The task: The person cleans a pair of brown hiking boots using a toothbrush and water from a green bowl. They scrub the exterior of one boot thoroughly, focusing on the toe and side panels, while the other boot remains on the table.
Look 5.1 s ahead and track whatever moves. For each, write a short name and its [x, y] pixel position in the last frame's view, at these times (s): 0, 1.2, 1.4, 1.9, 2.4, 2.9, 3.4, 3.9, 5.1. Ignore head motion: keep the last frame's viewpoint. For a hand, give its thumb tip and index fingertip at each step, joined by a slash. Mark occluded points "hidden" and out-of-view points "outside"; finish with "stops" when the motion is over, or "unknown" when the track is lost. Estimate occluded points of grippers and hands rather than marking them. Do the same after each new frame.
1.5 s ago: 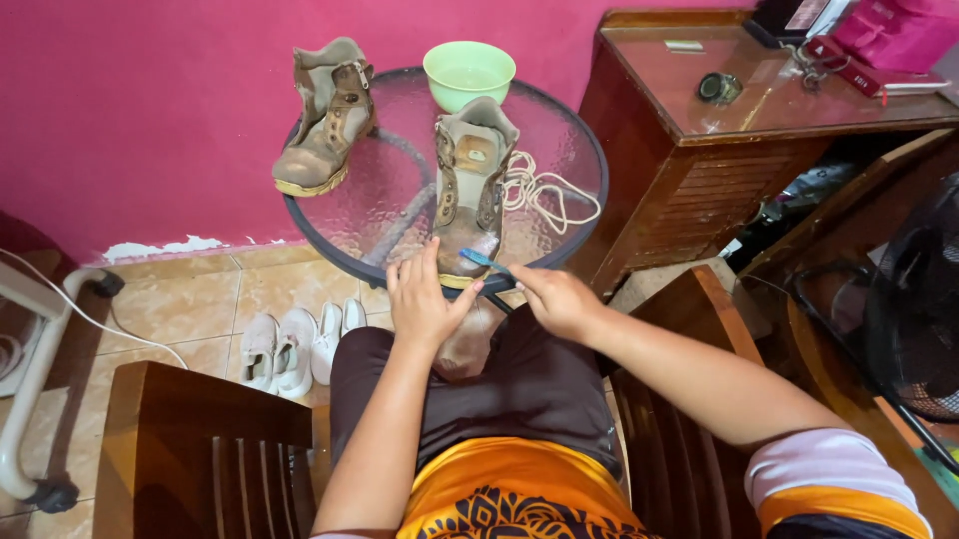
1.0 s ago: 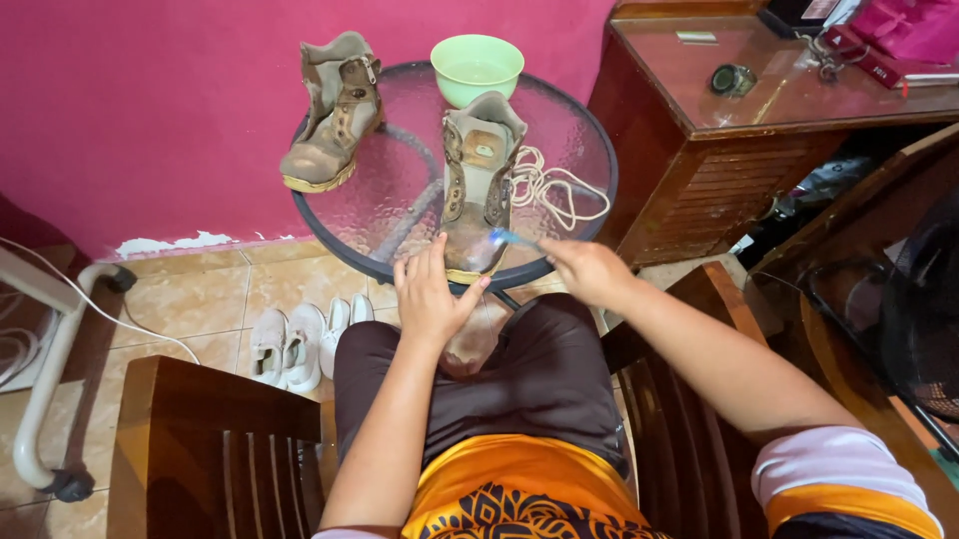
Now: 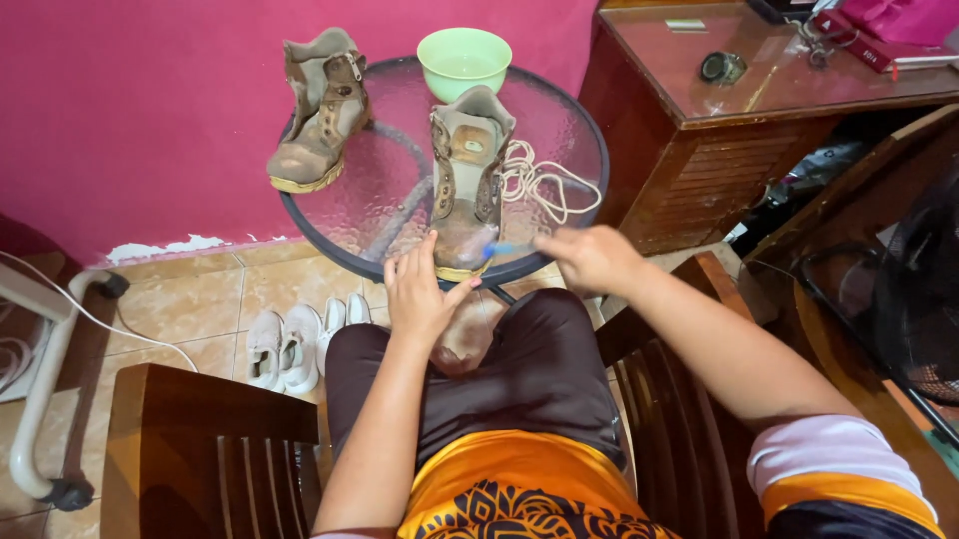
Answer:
blue toothbrush: [512, 247] [513, 224] [477, 275] [486, 245] [477, 251] [479, 224] [480, 219] [448, 248] [437, 254]
left hand: [481, 282]/[435, 231] [480, 278]/[434, 232] [479, 286]/[436, 233] [477, 284]/[436, 236] [478, 285]/[436, 237] [478, 284]/[434, 237] [477, 283]/[432, 237] [478, 281]/[399, 222] [479, 282]/[395, 223]
right hand: [557, 257]/[529, 240] [549, 250]/[532, 228] [523, 284]/[493, 268] [531, 263]/[506, 243] [516, 267]/[495, 251] [525, 248]/[498, 228] [518, 232]/[500, 222] [482, 240]/[483, 249] [484, 249]/[488, 242]

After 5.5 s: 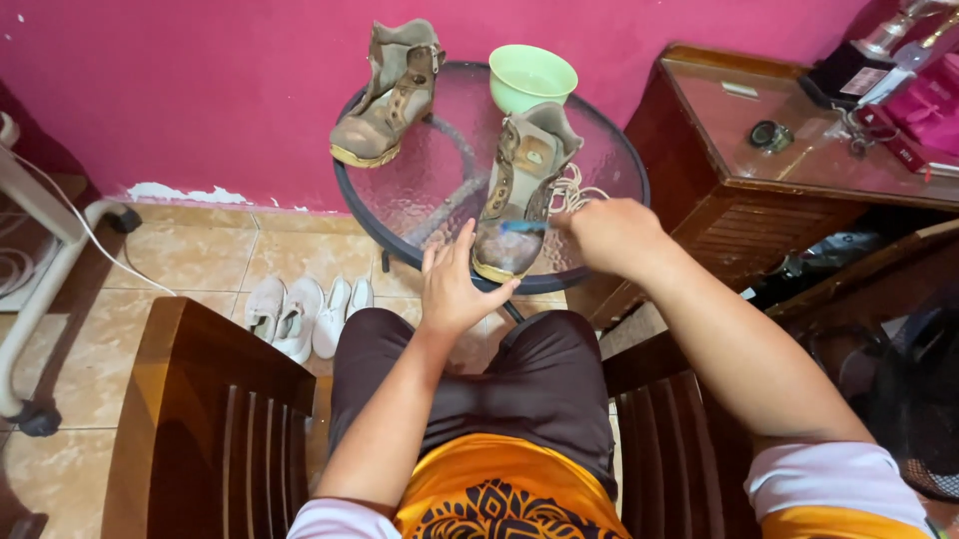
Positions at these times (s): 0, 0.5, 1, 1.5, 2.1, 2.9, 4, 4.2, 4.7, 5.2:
brown hiking boot: [521, 195] [522, 194] [522, 192] [525, 194] [525, 192] [524, 194] [500, 204] [494, 201] [509, 209] [509, 207]
blue toothbrush: [530, 226] [526, 240] [521, 256] [529, 263] [532, 261] [529, 271] [549, 242] [517, 274] [549, 246] [558, 228]
left hand: [512, 287]/[470, 217] [513, 287]/[468, 217] [513, 286]/[471, 219] [514, 287]/[485, 228] [515, 286]/[485, 231] [518, 288]/[486, 232] [496, 295]/[459, 253] [487, 287]/[454, 253] [501, 301]/[465, 255] [488, 296]/[458, 253]
right hand: [573, 241]/[561, 234] [559, 261]/[546, 246] [564, 271]/[540, 253] [563, 281]/[545, 265] [562, 285]/[550, 269] [558, 297]/[545, 282] [576, 270]/[563, 250] [557, 297]/[538, 273] [570, 272]/[558, 254] [585, 255]/[571, 236]

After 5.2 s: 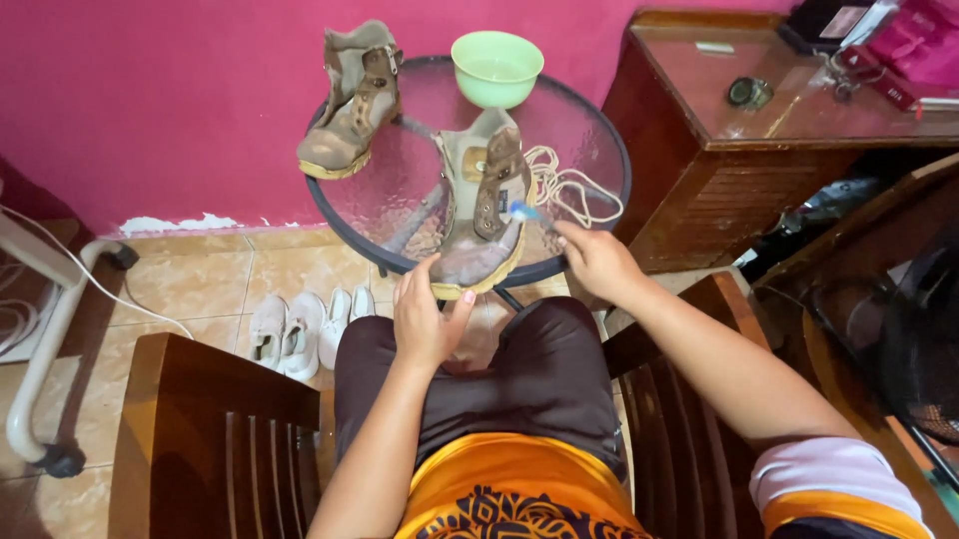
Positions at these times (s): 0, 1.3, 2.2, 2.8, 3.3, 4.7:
blue toothbrush: [536, 219] [520, 239] [529, 228] [543, 213] [511, 255] [540, 221]
left hand: [472, 296]/[438, 256] [452, 285]/[430, 250] [466, 293]/[435, 251] stops
right hand: [566, 243]/[551, 226] [551, 270]/[537, 252] [553, 257]/[541, 239] [566, 243]/[552, 226] [545, 273]/[529, 255] [568, 249]/[553, 231]

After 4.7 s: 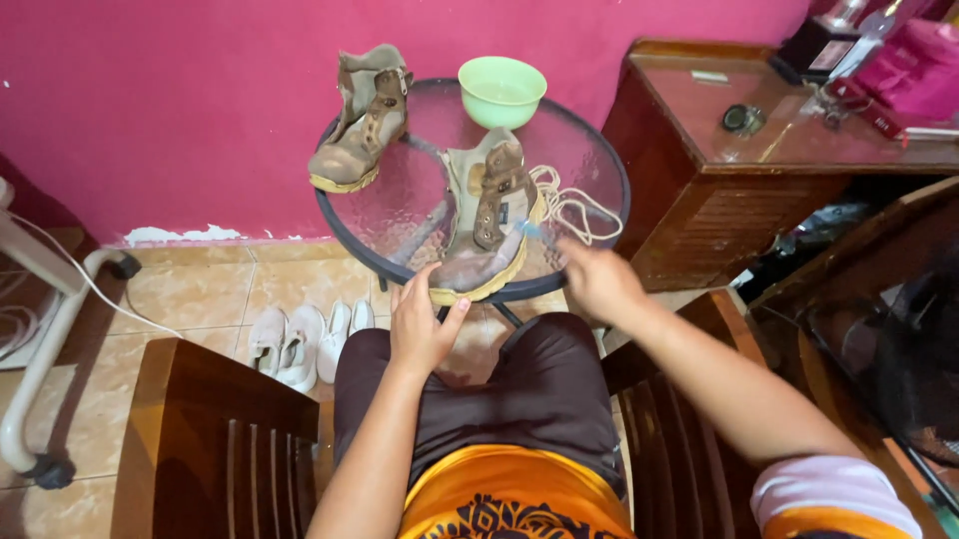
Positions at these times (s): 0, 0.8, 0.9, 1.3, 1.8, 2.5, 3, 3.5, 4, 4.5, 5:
blue toothbrush: [542, 237] [536, 235] [531, 241] [504, 270] [510, 273] [516, 258] [513, 261] [514, 280] [518, 268] [495, 308] [512, 279]
left hand: [467, 302]/[439, 262] [454, 293]/[428, 267] [454, 292]/[426, 267] [470, 299]/[437, 264] [486, 310]/[447, 266] [471, 295]/[437, 267] [481, 298]/[443, 265] [499, 314]/[457, 265] stops
right hand: [569, 264]/[555, 246] [558, 262]/[550, 245] [552, 276]/[542, 258] [536, 300]/[524, 283] [547, 295]/[530, 275] [545, 288]/[532, 267] [543, 293]/[528, 273] [552, 299]/[534, 282] [552, 290]/[535, 275] [533, 318]/[512, 304] [547, 299]/[529, 281]

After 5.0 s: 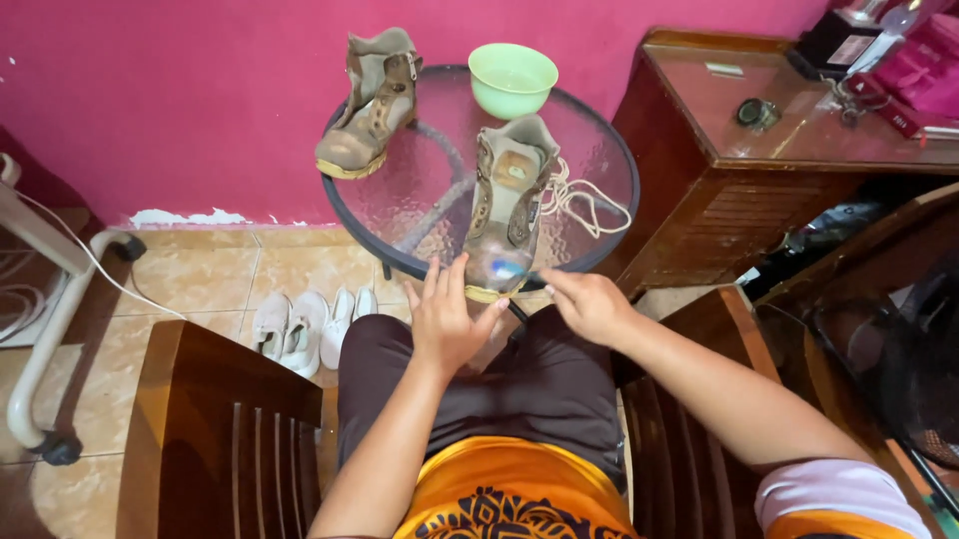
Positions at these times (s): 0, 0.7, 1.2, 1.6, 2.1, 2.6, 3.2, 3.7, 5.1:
blue toothbrush: [518, 271] [527, 262] [517, 267] [506, 276] [477, 267] [468, 245] [481, 248] [494, 261] [506, 246]
left hand: [508, 306]/[467, 255] [505, 301]/[463, 255] [509, 308]/[463, 250] [504, 304]/[453, 255] [501, 306]/[457, 262] [502, 308]/[426, 249] [500, 305]/[436, 245] [502, 304]/[449, 248] [500, 308]/[458, 256]
right hand: [553, 292]/[536, 273] [557, 282]/[545, 267] [550, 286]/[531, 271] [546, 278]/[540, 277] [510, 248]/[522, 248] [491, 231]/[498, 229] [516, 245]/[527, 248] [527, 275]/[525, 267] [548, 269]/[558, 270]

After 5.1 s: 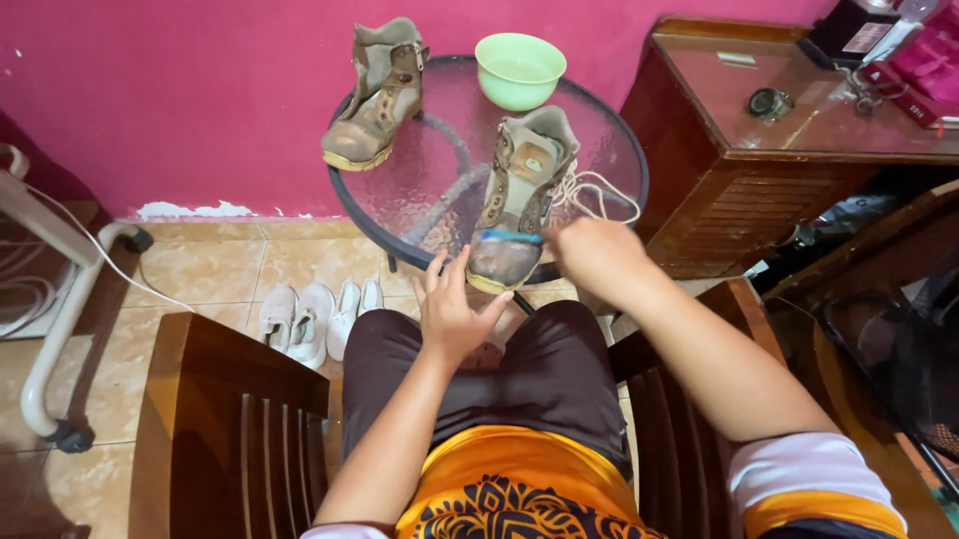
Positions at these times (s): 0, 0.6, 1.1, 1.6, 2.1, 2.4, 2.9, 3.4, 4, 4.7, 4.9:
blue toothbrush: [515, 237] [516, 259] [521, 249] [524, 266] [521, 275] [525, 271] [536, 252] [516, 264] [506, 276] [499, 293] [526, 251]
right hand: [557, 260]/[567, 261] [553, 273]/[538, 261] [558, 271]/[547, 260] [565, 282]/[551, 267] [558, 289]/[544, 274] [561, 289]/[549, 276] [569, 269]/[556, 257] [547, 284]/[532, 270] [548, 291]/[536, 275] [539, 305]/[531, 291] [563, 275]/[551, 261]

